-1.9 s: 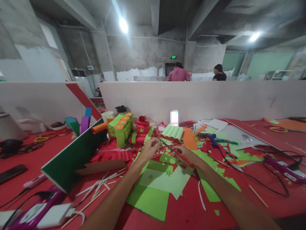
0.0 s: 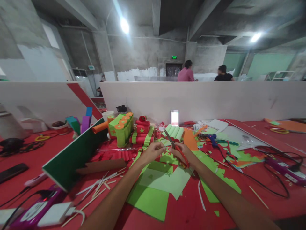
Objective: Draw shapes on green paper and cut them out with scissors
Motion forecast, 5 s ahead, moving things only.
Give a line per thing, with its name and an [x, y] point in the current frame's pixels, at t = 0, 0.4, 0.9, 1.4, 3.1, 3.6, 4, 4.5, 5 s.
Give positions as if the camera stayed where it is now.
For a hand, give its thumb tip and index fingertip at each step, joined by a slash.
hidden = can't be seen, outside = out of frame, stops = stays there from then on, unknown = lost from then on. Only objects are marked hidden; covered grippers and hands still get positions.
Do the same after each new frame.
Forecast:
scissors with red and yellow handles: [175, 148] [175, 146] [176, 148] [183, 144] [207, 151] stops
blue pen: hidden hidden hidden hidden [175, 148] [185, 141] [180, 150] [186, 146] [187, 139]
bright green paper sheet with cut edge: [169, 159] [169, 159] [169, 159] [169, 159] [169, 159] [169, 159] [178, 158] [180, 157] [180, 153]
left hand: [167, 149]/[165, 153] [170, 156]/[168, 160] [169, 162]/[168, 164] [165, 155]/[163, 156] [172, 153]/[174, 149] [166, 161]/[167, 151] [166, 162]/[166, 157] [166, 157]/[165, 153] [164, 157]/[162, 159]
right hand: [170, 151]/[171, 151] [170, 156]/[170, 148] [171, 156]/[171, 150] [178, 149]/[178, 142] [172, 148]/[169, 147] [183, 138]/[184, 141] [178, 157]/[176, 149] [183, 153]/[181, 149] [182, 140]/[179, 137]

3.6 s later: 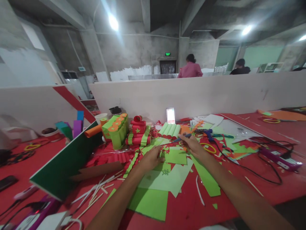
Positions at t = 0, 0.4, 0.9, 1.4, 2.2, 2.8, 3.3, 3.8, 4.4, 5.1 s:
blue pen: [182, 138] [177, 147] [182, 144] [183, 136] [174, 148] [179, 142] [181, 142] [177, 146] [173, 147] [174, 147]
bright green paper sheet with cut edge: [175, 155] [174, 156] [176, 155] [175, 151] [168, 152] stops
left hand: [164, 160]/[164, 150] [163, 160]/[164, 156] [164, 156]/[163, 151] [162, 156]/[160, 157] [162, 160]/[160, 156] [167, 166]/[167, 163] [157, 154]/[159, 154] [156, 159]/[161, 163] [154, 160]/[163, 158] [153, 159]/[163, 158]
right hand: [179, 135]/[181, 138] [175, 154]/[173, 147] [180, 150]/[178, 146] [178, 138]/[175, 135] [169, 151]/[171, 151] [173, 142]/[171, 144] [176, 143]/[172, 144] [172, 149]/[169, 149] [169, 151]/[169, 151] [169, 150]/[171, 151]

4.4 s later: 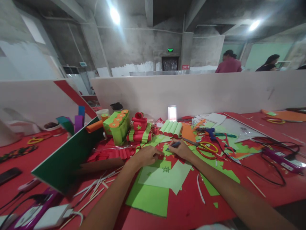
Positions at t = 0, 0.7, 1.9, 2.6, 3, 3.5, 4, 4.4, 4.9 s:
blue pen: [175, 145] [175, 145] [175, 146] [185, 134] [182, 125] [185, 124] [189, 118] [182, 132] [177, 159]
left hand: [155, 157]/[164, 155] [154, 156]/[164, 156] [155, 156]/[164, 156] [160, 138]/[160, 134] [167, 129]/[165, 129] [169, 128]/[165, 127] [163, 121]/[162, 117] [163, 136]/[165, 136] [157, 161]/[160, 156]
right hand: [170, 148]/[170, 149] [170, 147]/[172, 148] [170, 151]/[171, 152] [180, 132]/[180, 132] [177, 126]/[182, 125] [180, 125]/[184, 123] [181, 120]/[187, 118] [177, 133]/[180, 133] [177, 169]/[173, 163]

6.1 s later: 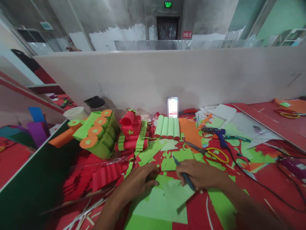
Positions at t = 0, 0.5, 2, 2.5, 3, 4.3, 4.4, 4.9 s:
blue pen: [184, 174] [188, 161] [202, 145] [196, 148] [178, 155] [180, 157] [180, 157] [177, 158]
pale green paper strip: [178, 193] [180, 177] [179, 158] [181, 161] [171, 164] [169, 162] stops
left hand: [157, 184]/[159, 174] [145, 173]/[154, 168] [165, 159]/[163, 159] [167, 179]/[170, 174] [165, 179]/[170, 173] [164, 175]/[169, 171] stops
right hand: [184, 179]/[182, 181] [190, 165]/[188, 169] [192, 148]/[197, 145] [190, 152]/[192, 150] [170, 157]/[170, 158] [173, 160]/[174, 161] [173, 159]/[175, 160] [170, 160]/[171, 161]

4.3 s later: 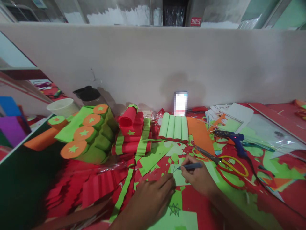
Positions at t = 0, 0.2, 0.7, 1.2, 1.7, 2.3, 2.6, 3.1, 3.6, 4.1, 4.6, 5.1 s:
blue pen: [191, 166] [191, 166] [187, 167] [191, 168] [189, 166] [191, 168] [193, 164] [188, 173] [184, 181] [165, 168] [163, 166] hidden
pale green paper strip: [180, 177] [180, 177] [180, 178] [179, 178] [180, 179] [184, 186] [187, 191] [187, 191] [187, 191] [192, 190] [192, 192] [210, 209]
right hand: [182, 169]/[183, 170] [182, 168]/[184, 169] [178, 170]/[179, 170] [181, 172]/[183, 174] [181, 169]/[182, 170] [182, 172]/[184, 174] [184, 164]/[183, 165] [182, 177]/[181, 174] [178, 191]/[174, 184] [189, 175]/[186, 161] [190, 189]/[184, 165] [197, 171]/[191, 168]

